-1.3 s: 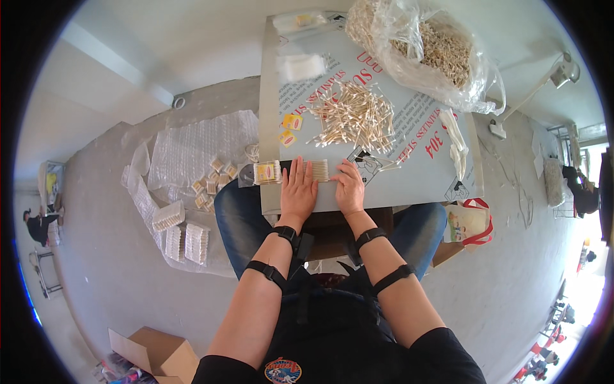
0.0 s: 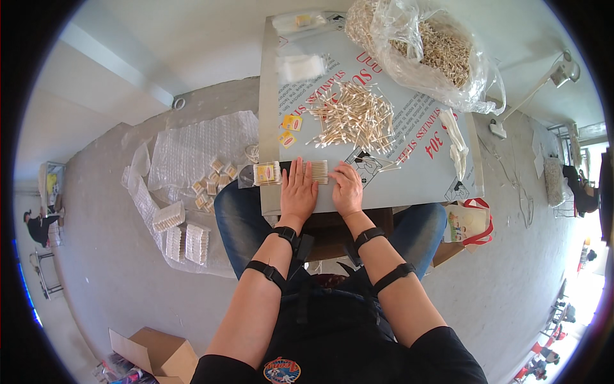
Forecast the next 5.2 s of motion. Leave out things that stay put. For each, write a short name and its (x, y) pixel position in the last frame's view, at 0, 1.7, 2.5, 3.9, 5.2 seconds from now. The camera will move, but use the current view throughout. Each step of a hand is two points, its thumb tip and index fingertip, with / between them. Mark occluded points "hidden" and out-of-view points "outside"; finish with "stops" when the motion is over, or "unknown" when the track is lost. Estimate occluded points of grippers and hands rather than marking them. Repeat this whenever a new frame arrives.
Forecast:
right hand: (338, 182)/(331, 176) (331, 177)/(329, 165) (330, 173)/(324, 163) (338, 188)/(331, 180) (336, 186)/(329, 171)

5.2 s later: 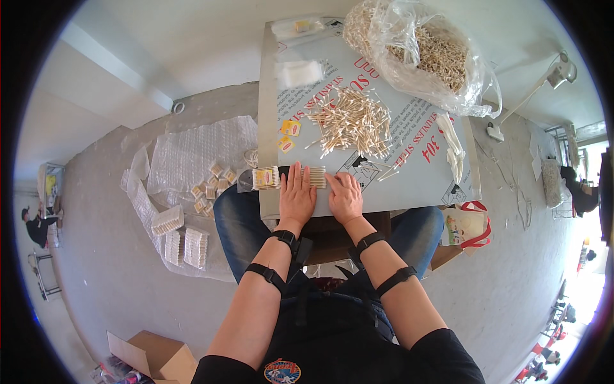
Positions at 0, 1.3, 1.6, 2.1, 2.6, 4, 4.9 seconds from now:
aligned bunch of cotton swabs: (315, 177) (311, 175) (310, 177) (287, 178) (276, 177) hidden hidden
right hand: (334, 190)/(327, 175) (315, 185)/(317, 164) (317, 186)/(319, 165) (294, 187)/(295, 165) (284, 187)/(283, 165) (288, 191)/(292, 166) (266, 195)/(272, 166)

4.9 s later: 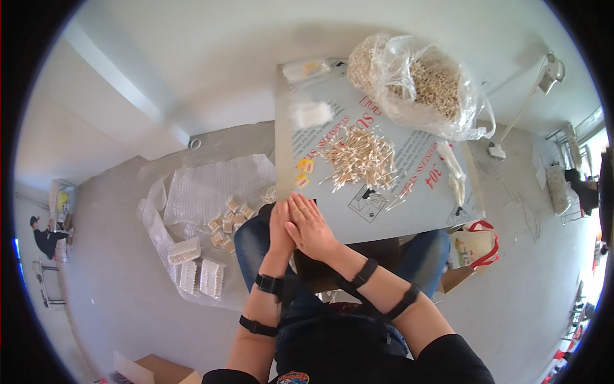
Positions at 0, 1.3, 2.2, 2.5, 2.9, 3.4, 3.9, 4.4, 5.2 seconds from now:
small clear swab packet with yellow label: hidden (338, 226) (339, 232) (338, 231) (338, 238) (339, 243) (342, 245) stops
left hand: (301, 214)/(294, 203) (339, 216)/(338, 213) (337, 222)/(331, 225) (332, 223)/(330, 224) (336, 232)/(333, 226) (331, 232)/(330, 233) (337, 239)/(334, 238) (341, 240)/(339, 238) (338, 240)/(334, 237)
right hand: (287, 225)/(292, 200) (345, 214)/(346, 213) (341, 219)/(343, 224) (342, 220)/(342, 224) (345, 228)/(347, 229) (354, 235)/(357, 235) (352, 241)/(356, 238) (349, 241)/(352, 238) (357, 236)/(359, 235)

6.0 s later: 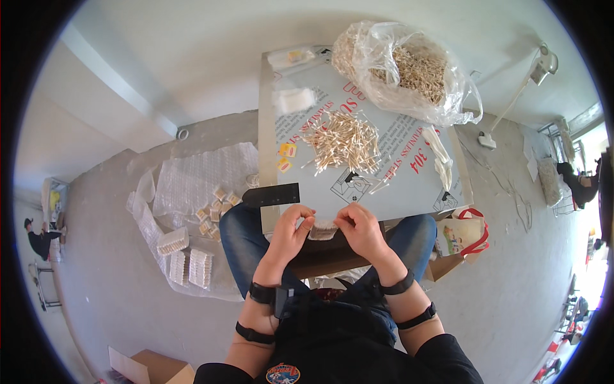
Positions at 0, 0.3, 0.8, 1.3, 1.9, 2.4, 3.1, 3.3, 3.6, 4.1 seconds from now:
small clear swab packet with yellow label: (323, 229) (330, 235) (348, 224) (342, 203) (339, 201) (323, 218) (325, 216) (322, 212) (320, 217) (323, 226)
left hand: (316, 222)/(310, 218) (329, 240)/(326, 228) (301, 215)/(304, 212) (298, 212)/(302, 212) (301, 211)/(303, 211) (299, 203)/(318, 206) (320, 213)/(317, 206) (323, 216)/(313, 204) (325, 222)/(320, 210) (326, 228)/(323, 216)
right hand: (337, 220)/(343, 220) (336, 221)/(345, 220) (352, 201)/(360, 205) (337, 193)/(346, 196) (338, 187)/(347, 193) (332, 198)/(332, 211) (336, 199)/(336, 200) (334, 207)/(333, 201) (322, 224)/(320, 210) (321, 230)/(320, 213)

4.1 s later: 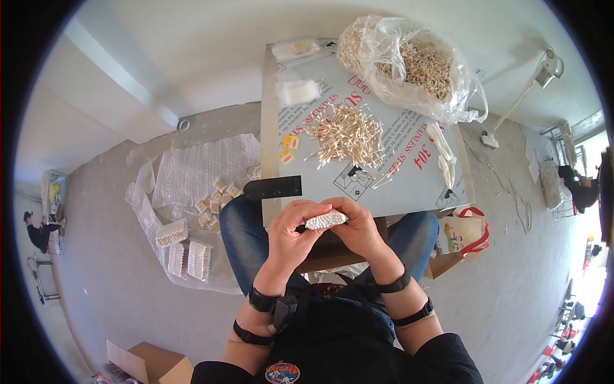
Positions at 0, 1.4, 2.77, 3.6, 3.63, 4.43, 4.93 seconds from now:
small clear swab packet with yellow label: (325, 220) (329, 204) (309, 208) hidden hidden hidden hidden
small empty clear plastic bag: hidden hidden hidden hidden hidden (280, 107) (301, 228)
left hand: (329, 222)/(326, 210) (325, 218)/(319, 205) (311, 217)/(307, 203) (276, 145)/(274, 143) (284, 139)/(281, 135) (281, 122)/(276, 114) (300, 225)/(301, 229)
right hand: (323, 224)/(322, 207) (330, 211)/(336, 202) (330, 215)/(328, 202) (323, 191)/(321, 179) (323, 192)/(320, 180) (319, 196)/(318, 181) (310, 216)/(306, 217)

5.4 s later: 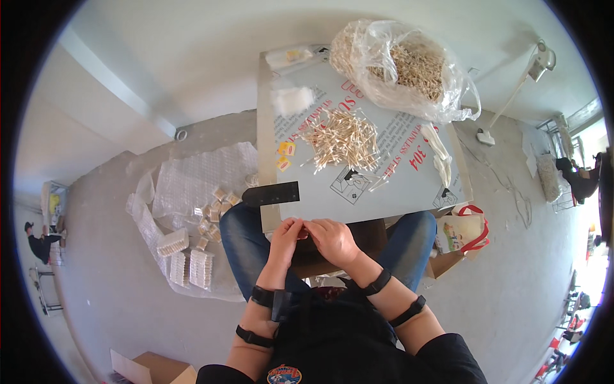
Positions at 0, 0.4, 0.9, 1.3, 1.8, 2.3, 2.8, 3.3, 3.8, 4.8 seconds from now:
small empty clear plastic bag: (303, 233) (305, 234) (306, 230) (305, 228) (304, 227) (304, 235) (288, 224) (239, 201) (248, 197) (259, 195)
left hand: (299, 218)/(305, 225) (305, 225)/(304, 230) (306, 228)/(303, 232) (305, 230)/(302, 232) (307, 232)/(303, 235) (312, 238)/(304, 216) (294, 228)/(284, 216) (242, 211)/(238, 198) (244, 205)/(246, 192) (262, 207)/(267, 178)
right hand: (312, 233)/(308, 225) (309, 232)/(307, 220) (312, 231)/(306, 217) (314, 231)/(308, 219) (315, 231)/(312, 230) (308, 233)/(302, 230) (303, 220)/(302, 212) (325, 200)/(324, 186) stops

